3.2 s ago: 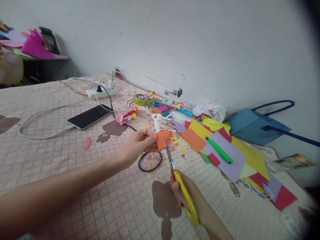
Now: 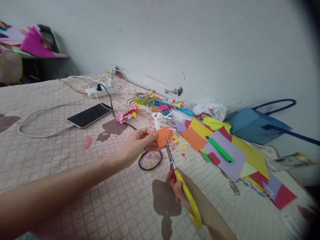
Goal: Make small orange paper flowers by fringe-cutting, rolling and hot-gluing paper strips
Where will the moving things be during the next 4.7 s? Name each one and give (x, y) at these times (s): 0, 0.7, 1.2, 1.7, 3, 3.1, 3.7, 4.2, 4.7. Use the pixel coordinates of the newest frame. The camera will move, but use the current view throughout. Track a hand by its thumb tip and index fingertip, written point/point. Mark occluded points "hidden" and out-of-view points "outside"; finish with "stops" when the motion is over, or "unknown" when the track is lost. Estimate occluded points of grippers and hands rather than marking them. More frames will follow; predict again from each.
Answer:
right hand: (171, 179)/(167, 183) (167, 178)/(171, 186) (171, 179)/(168, 184) (169, 178)/(172, 186) (170, 178)/(171, 187) (172, 179)/(168, 185) (170, 179)/(169, 185) (167, 178)/(173, 185) (172, 180)/(167, 184)

